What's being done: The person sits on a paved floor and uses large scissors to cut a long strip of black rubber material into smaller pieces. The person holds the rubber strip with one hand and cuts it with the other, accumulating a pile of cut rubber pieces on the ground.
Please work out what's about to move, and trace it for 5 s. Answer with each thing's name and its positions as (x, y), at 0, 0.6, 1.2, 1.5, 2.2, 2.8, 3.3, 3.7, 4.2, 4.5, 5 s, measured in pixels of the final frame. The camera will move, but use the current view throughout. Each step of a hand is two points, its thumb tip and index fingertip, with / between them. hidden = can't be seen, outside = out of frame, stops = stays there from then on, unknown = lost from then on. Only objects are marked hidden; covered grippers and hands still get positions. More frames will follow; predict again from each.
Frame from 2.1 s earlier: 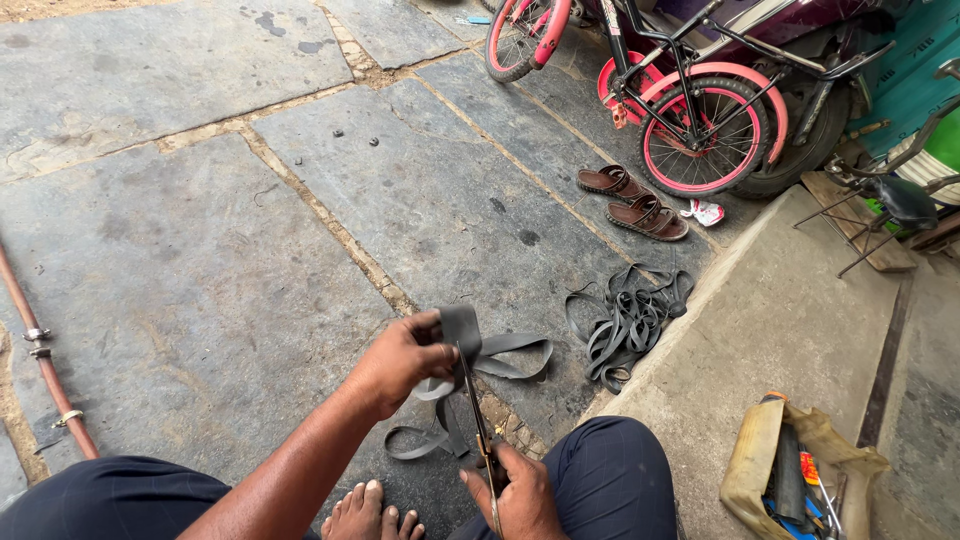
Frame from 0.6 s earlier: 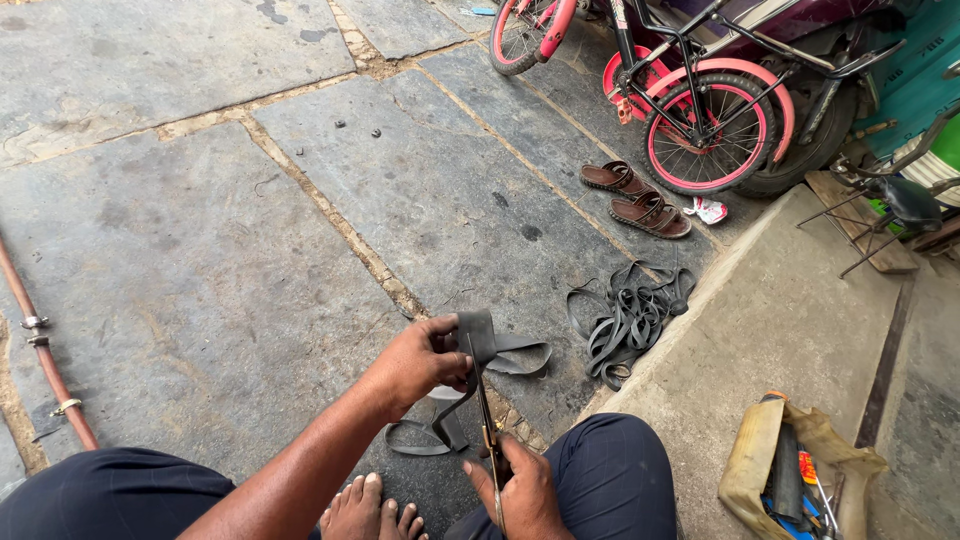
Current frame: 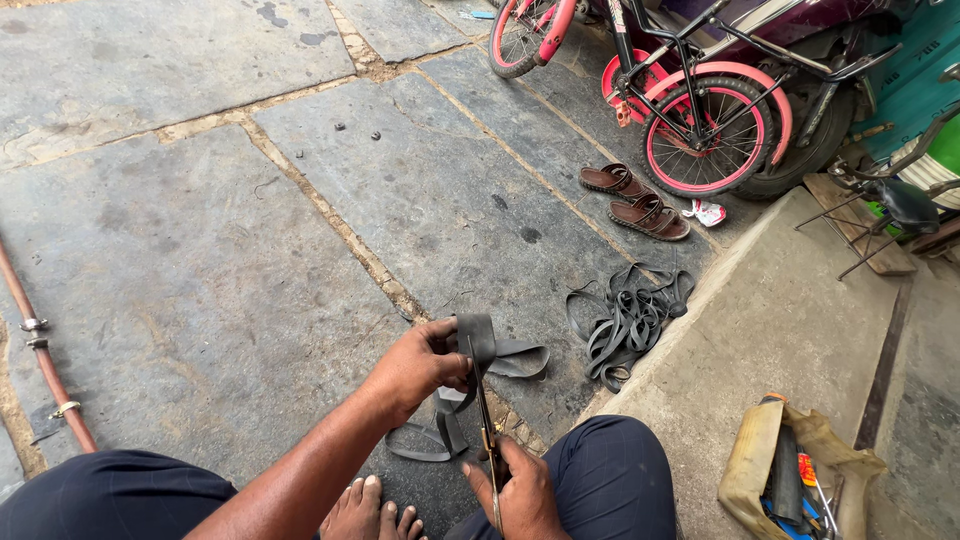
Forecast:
left hand: (468, 366)/(468, 330) (466, 364)/(467, 322) (455, 343)/(457, 303) (468, 363)/(471, 321) (472, 366)/(475, 324) (466, 366)/(459, 322) (456, 345)/(461, 310) (467, 363)/(470, 318) (468, 368)/(464, 326) (463, 358)/(466, 318) (467, 366)/(472, 322)

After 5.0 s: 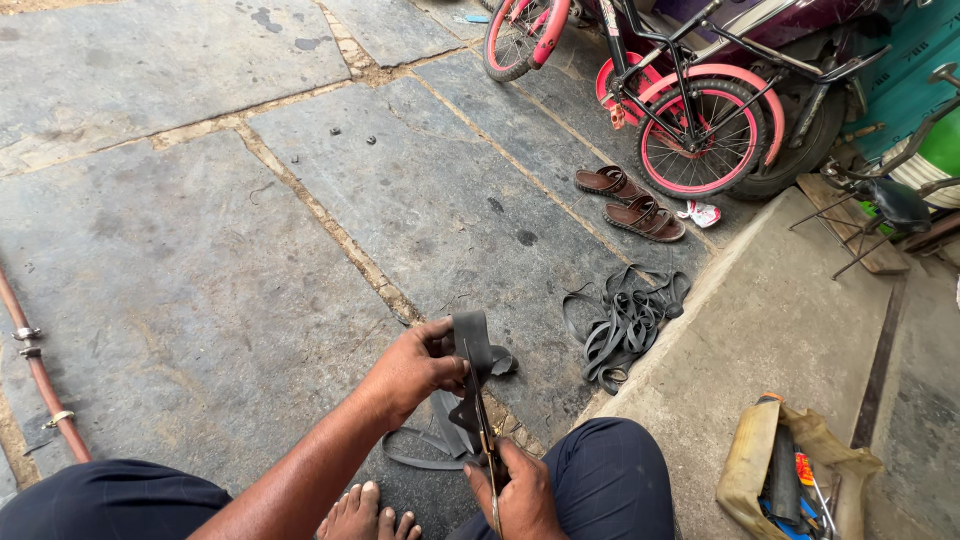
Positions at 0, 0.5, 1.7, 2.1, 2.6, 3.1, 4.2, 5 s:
long wide black rubber strip: (474, 345) (475, 347) (457, 331) (469, 340) (457, 335) (462, 340) stops

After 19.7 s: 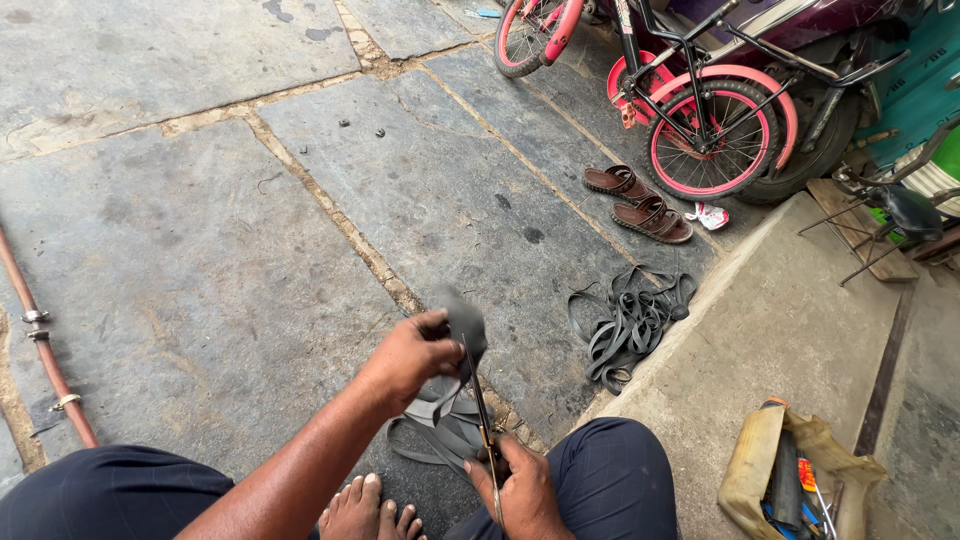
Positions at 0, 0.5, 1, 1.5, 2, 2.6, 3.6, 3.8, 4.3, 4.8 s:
long wide black rubber strip: (470, 332) (462, 326) (466, 328) (473, 335) (471, 337) (472, 338) (463, 335) (471, 337) (474, 348) (477, 356)
left hand: (460, 353)/(455, 319) (454, 345)/(456, 314) (461, 358)/(464, 326) (468, 360)/(470, 345) (458, 332)/(467, 334) (465, 344)/(471, 341) (456, 330)/(459, 332) (465, 341)/(467, 345) (467, 347)/(469, 351) (469, 351)/(468, 355)

